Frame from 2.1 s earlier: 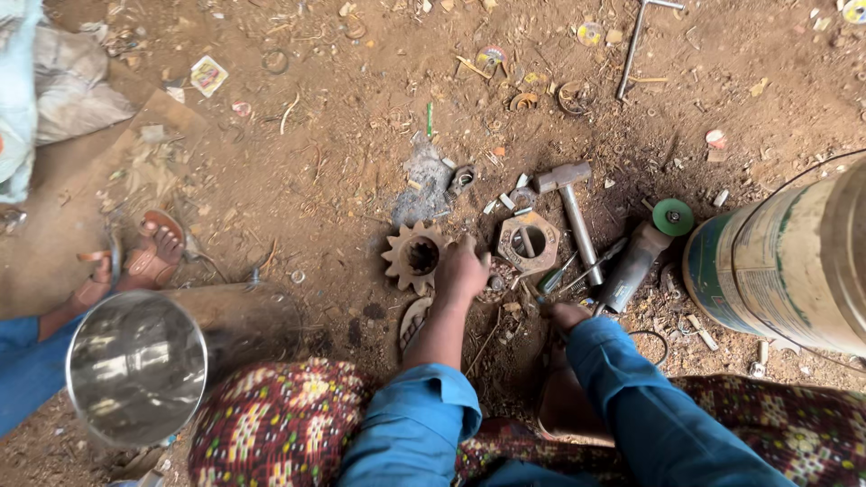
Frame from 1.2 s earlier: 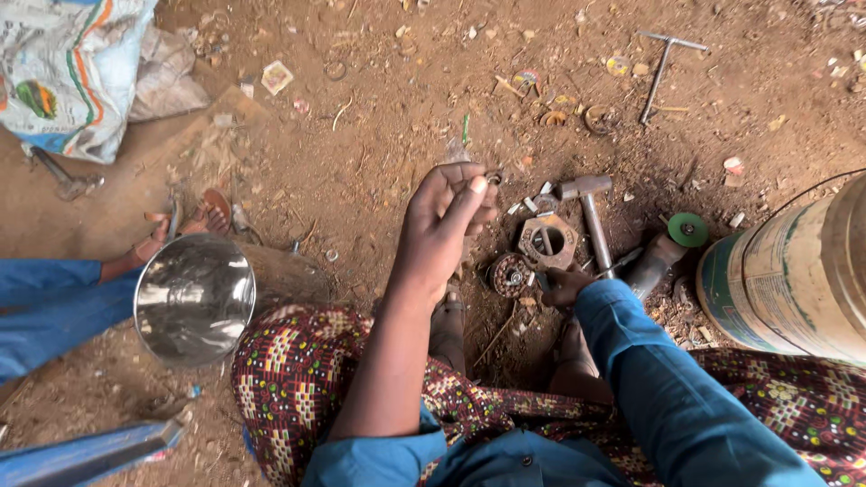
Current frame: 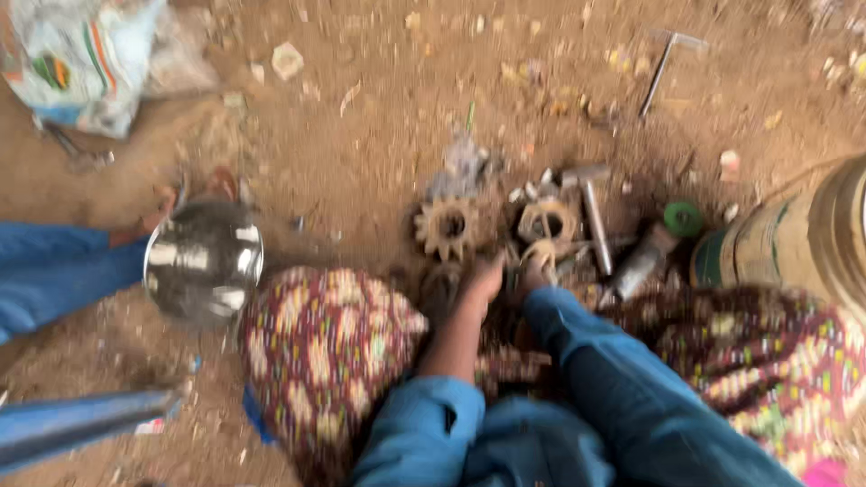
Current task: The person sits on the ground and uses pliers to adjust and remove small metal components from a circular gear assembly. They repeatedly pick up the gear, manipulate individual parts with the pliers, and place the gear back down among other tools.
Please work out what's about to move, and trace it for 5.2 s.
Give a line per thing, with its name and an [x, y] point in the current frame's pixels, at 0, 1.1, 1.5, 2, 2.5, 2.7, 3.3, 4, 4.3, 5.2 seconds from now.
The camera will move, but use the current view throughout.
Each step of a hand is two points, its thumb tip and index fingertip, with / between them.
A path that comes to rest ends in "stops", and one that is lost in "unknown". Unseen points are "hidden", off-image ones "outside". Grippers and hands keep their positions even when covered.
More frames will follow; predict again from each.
left hand: [500, 255]/[479, 263] [518, 282]/[516, 296] [522, 288]/[520, 304] [509, 280]/[509, 294] [507, 272]/[510, 288] [504, 269]/[520, 286] [512, 277]/[510, 287] [513, 263]/[520, 278] [525, 270]/[527, 285] [556, 312]/[551, 319]
right hand: [499, 301]/[513, 265] [493, 306]/[517, 288] [498, 312]/[518, 295] [519, 282]/[516, 279] [525, 286]/[522, 295] [518, 288]/[514, 288] [534, 291]/[535, 296] [514, 299]/[519, 286] [500, 316]/[525, 296] [516, 351]/[548, 309]

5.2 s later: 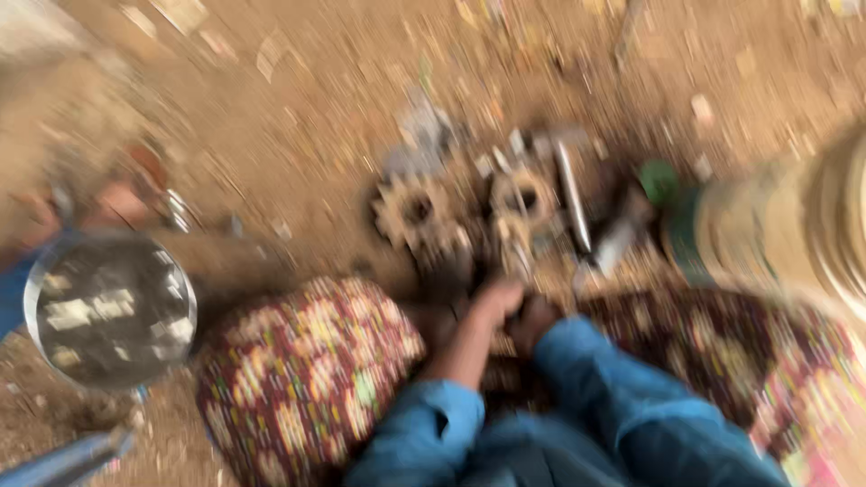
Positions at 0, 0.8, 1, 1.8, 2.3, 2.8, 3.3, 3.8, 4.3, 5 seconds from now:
round motor stator with copper windings: [483, 238] [483, 238] [483, 238] [483, 238] [483, 238] [466, 248] [475, 245] [475, 240] [531, 196] [495, 202]
blue-handled pliers: hidden outside outside [687, 201] [583, 174] [530, 181] [554, 170] stops
long screwdriver with dark handle: [558, 195] [558, 195] [558, 195] [558, 195] [558, 195] [558, 195] [558, 195] [555, 172] [552, 147] [588, 223]
left hand: [538, 283]/[532, 288] [496, 308]/[499, 260] [335, 266]/[328, 223] outside [459, 196]/[450, 225] [474, 236]/[475, 207] [492, 252]/[467, 213] [495, 237]/[461, 202] [560, 206]/[503, 103] [441, 224]/[504, 191]
right hand: [502, 333]/[530, 283] outside outside outside [574, 195]/[586, 175] [555, 209]/[545, 190] [575, 204]/[565, 184] [560, 185]/[564, 178] [568, 150]/[546, 153] [567, 221]/[543, 231]

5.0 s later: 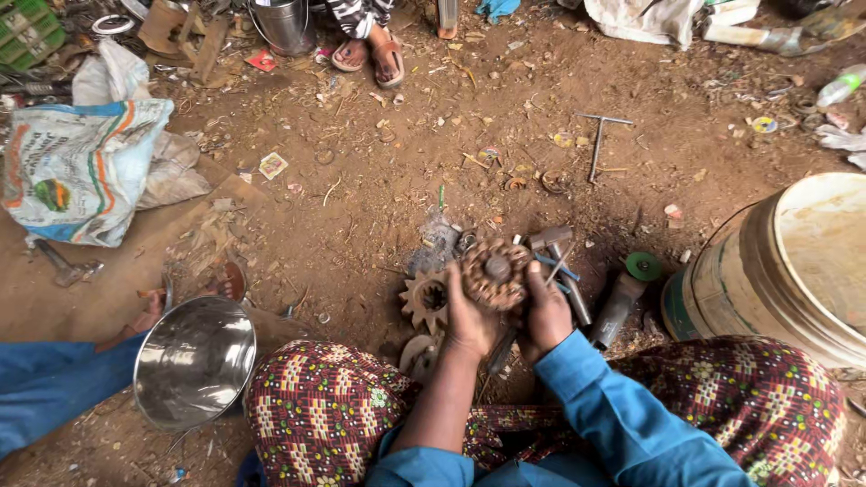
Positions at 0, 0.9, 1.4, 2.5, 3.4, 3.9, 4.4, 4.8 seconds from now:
round motor stator with copper windings: [495, 273] [472, 259] [476, 273] [492, 296] [487, 305] [465, 303] [476, 307] [483, 312]
long screwdriver with dark handle: [555, 271] [548, 279] [591, 288] [598, 333] [619, 326] [587, 332] [613, 321] [632, 314]
left hand: [449, 267]/[495, 251] [427, 244]/[475, 227] [439, 246]/[482, 235] [456, 254]/[514, 253] [459, 262]/[509, 260] [430, 266]/[497, 254] [439, 275]/[505, 260] [447, 284]/[512, 260]
right hand: [538, 267]/[522, 275] [574, 309]/[557, 295] [630, 312]/[612, 286] [633, 354]/[625, 349] [689, 352]/[673, 353] [628, 357]/[614, 349] [655, 344]/[642, 328] [691, 327]/[655, 302]

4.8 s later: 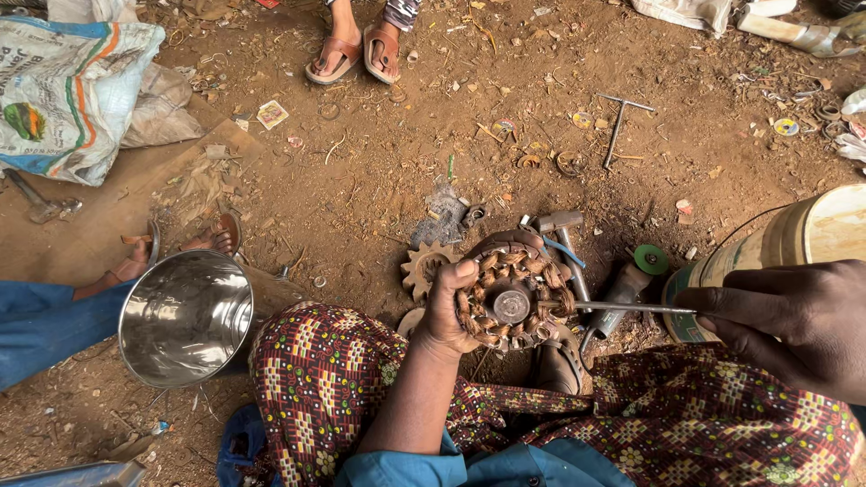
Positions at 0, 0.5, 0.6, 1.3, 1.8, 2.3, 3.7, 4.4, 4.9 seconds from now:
round motor stator with copper windings: [513, 298] [512, 268] [506, 258] [500, 259] [500, 255] [516, 258] [517, 267] [528, 278] [538, 287]
long screwdriver with dark handle: [649, 308] [637, 271] [599, 262] [567, 278] [563, 274] [607, 255] [578, 228] [588, 255] [597, 269]
left hand: [468, 264]/[537, 243] [456, 233]/[518, 218] [446, 228]/[512, 214] [439, 241]/[495, 204] [452, 240]/[494, 208] [476, 240]/[512, 205] [499, 275]/[513, 214] [521, 303]/[544, 239] [528, 311]/[558, 250]
right hand: [713, 326]/[676, 298] [669, 289]/[656, 273] [634, 292]/[631, 287] [586, 308]/[587, 323] [578, 306]/[578, 324] [659, 279]/[656, 268] [576, 250]/[573, 262] [592, 282]/[587, 303] [594, 286]/[582, 311]

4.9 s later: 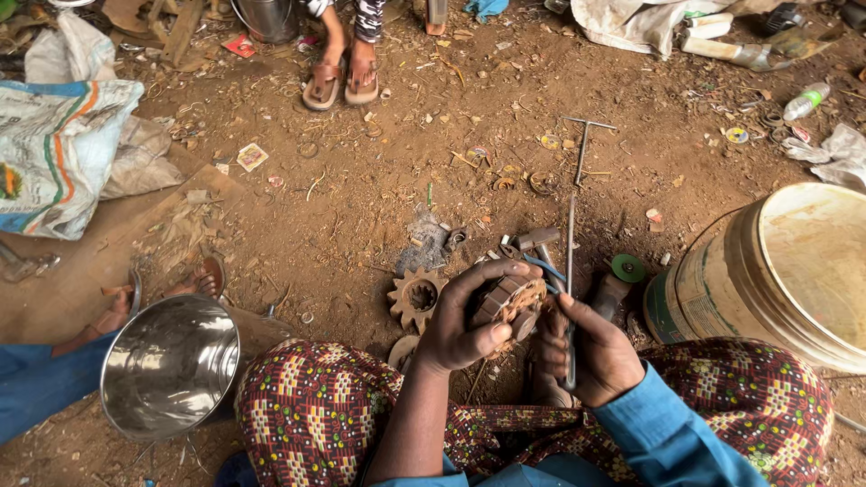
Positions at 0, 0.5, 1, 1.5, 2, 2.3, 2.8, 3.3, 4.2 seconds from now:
round motor stator with copper windings: [511, 307] [530, 342] [498, 307] [532, 296] [515, 301] [519, 305] [495, 292] [479, 285] [478, 289]
long screwdriver with dark handle: [570, 284] [566, 324] [554, 301] [589, 275] [531, 280] [556, 291] [536, 344] [524, 336] [501, 339]
left hand: [504, 331]/[528, 270] [522, 374]/[553, 320] [449, 291]/[485, 249] [483, 275]/[505, 255] [475, 276]/[515, 258] [475, 285]/[516, 250] [473, 278]/[491, 236] [467, 279]/[471, 236] [450, 286]/[459, 245]
right hand: [569, 300]/[560, 325] [572, 348]/[565, 376] [564, 309]/[536, 288] [558, 313]/[558, 291] [532, 336]/[540, 287] [573, 347]/[566, 308] [571, 398]/[556, 354] [560, 390]/[548, 345] [505, 384]/[507, 352]

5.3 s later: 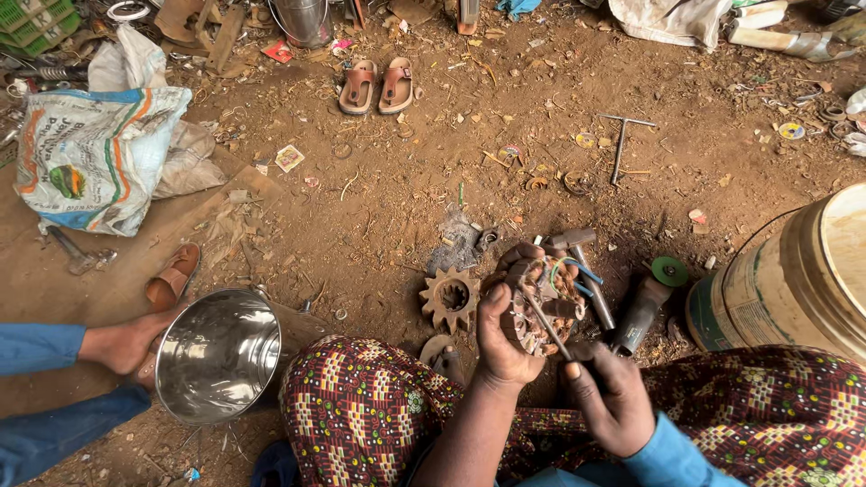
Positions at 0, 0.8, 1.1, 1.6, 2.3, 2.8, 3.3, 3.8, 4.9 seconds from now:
round motor stator with copper windings: [541, 306] [538, 314] [535, 313] [537, 308] [549, 322] [537, 306] [521, 294] [532, 291] [555, 295]
long screwdriver with dark handle: [552, 334] [550, 344] [563, 342] [562, 337] [553, 335] [570, 333] [561, 322] [553, 313] [555, 268]
left hand: [500, 285]/[534, 250] [517, 296]/[543, 264] [510, 293]/[532, 257] [505, 288]/[532, 256] [518, 298]/[555, 268] [536, 300]/[548, 258] [510, 272]/[510, 242] [548, 286]/[513, 241] [565, 303]/[540, 277]
right hand: [571, 364]/[563, 354] [547, 377]/[542, 373] [556, 383]/[550, 367] [594, 373]/[593, 386] [565, 370]/[564, 378] [571, 366]/[567, 371] [556, 317]/[553, 313] [564, 303]/[542, 300] [563, 320]/[564, 288]

